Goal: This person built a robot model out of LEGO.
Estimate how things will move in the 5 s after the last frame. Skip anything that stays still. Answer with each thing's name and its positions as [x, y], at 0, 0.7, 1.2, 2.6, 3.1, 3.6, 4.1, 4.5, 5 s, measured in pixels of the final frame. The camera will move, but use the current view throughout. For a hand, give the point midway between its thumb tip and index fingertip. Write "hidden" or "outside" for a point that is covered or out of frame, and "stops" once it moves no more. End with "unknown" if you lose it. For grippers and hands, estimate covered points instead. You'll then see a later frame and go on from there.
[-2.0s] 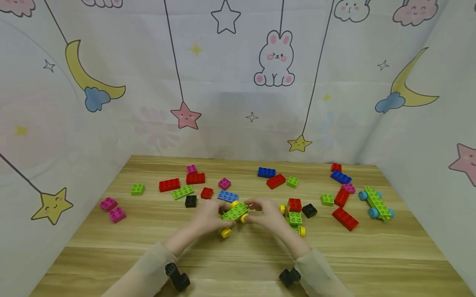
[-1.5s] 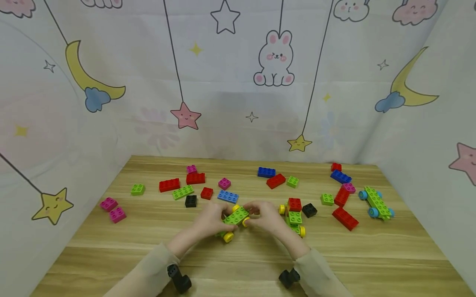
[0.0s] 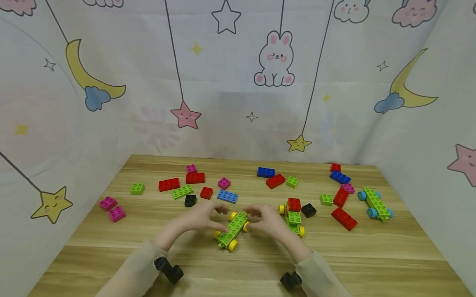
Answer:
left hand: [226, 220] [227, 223] [229, 227] [232, 231] [232, 230] [225, 199] [221, 178] stops

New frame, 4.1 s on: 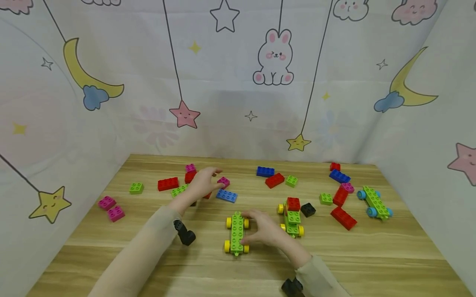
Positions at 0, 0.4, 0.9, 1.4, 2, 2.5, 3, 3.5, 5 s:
pink square LEGO brick: [223, 182] [223, 182] [224, 181] [224, 179] [227, 184] [234, 202] [236, 216] [237, 222] [237, 223]
left hand: [220, 177] [223, 177] [223, 179] [224, 177] [227, 183] [233, 201] [236, 215] [237, 221] [232, 222]

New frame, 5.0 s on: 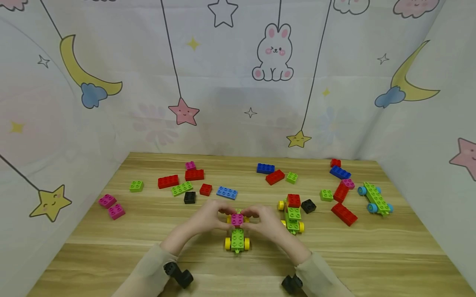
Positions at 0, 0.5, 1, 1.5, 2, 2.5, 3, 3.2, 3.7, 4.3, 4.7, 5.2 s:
left hand: [232, 219] [233, 220] [233, 219] [233, 220] [233, 220] [233, 220] [228, 212] [217, 201] [185, 182] [174, 187] stops

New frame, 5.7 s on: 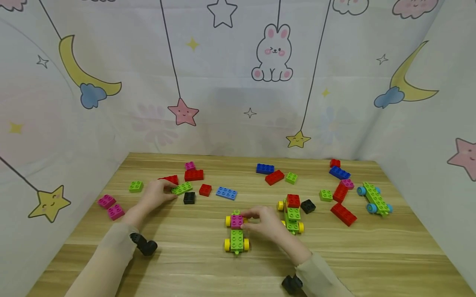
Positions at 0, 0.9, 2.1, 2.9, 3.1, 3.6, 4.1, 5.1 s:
flat green rectangular LEGO plate: [181, 188] [197, 184] [236, 213] [244, 211] [246, 207] [244, 209] [238, 214] [237, 219]
left hand: [175, 190] [188, 186] [225, 212] [231, 208] [233, 204] [234, 205] [229, 208] [229, 212]
right hand: [236, 219] [236, 218] [238, 210] [241, 211] [243, 208] [242, 209] [237, 218] [236, 221]

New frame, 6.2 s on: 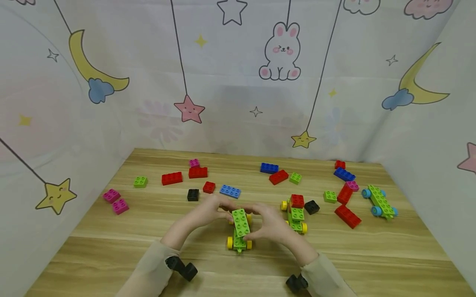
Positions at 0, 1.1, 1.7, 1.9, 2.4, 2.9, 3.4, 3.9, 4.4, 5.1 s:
left hand: [234, 214] [236, 215] [237, 220] [236, 221] stops

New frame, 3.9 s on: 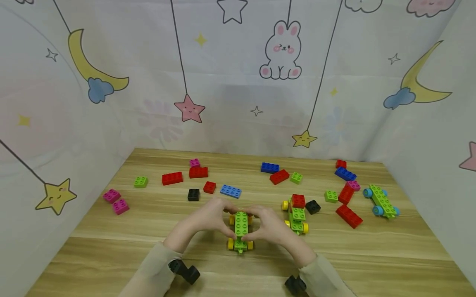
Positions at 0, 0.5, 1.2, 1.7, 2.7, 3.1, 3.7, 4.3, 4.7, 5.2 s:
green LEGO car base with yellow wheels: [241, 233] [241, 233] [241, 233] [240, 232] [237, 225] stops
flat green rectangular LEGO plate: [241, 224] [241, 224] [241, 224] [241, 223] [238, 216] stops
left hand: [235, 224] [236, 224] [236, 224] [235, 223] [233, 216] [232, 215] [214, 187] [211, 182] [211, 184] [209, 186]

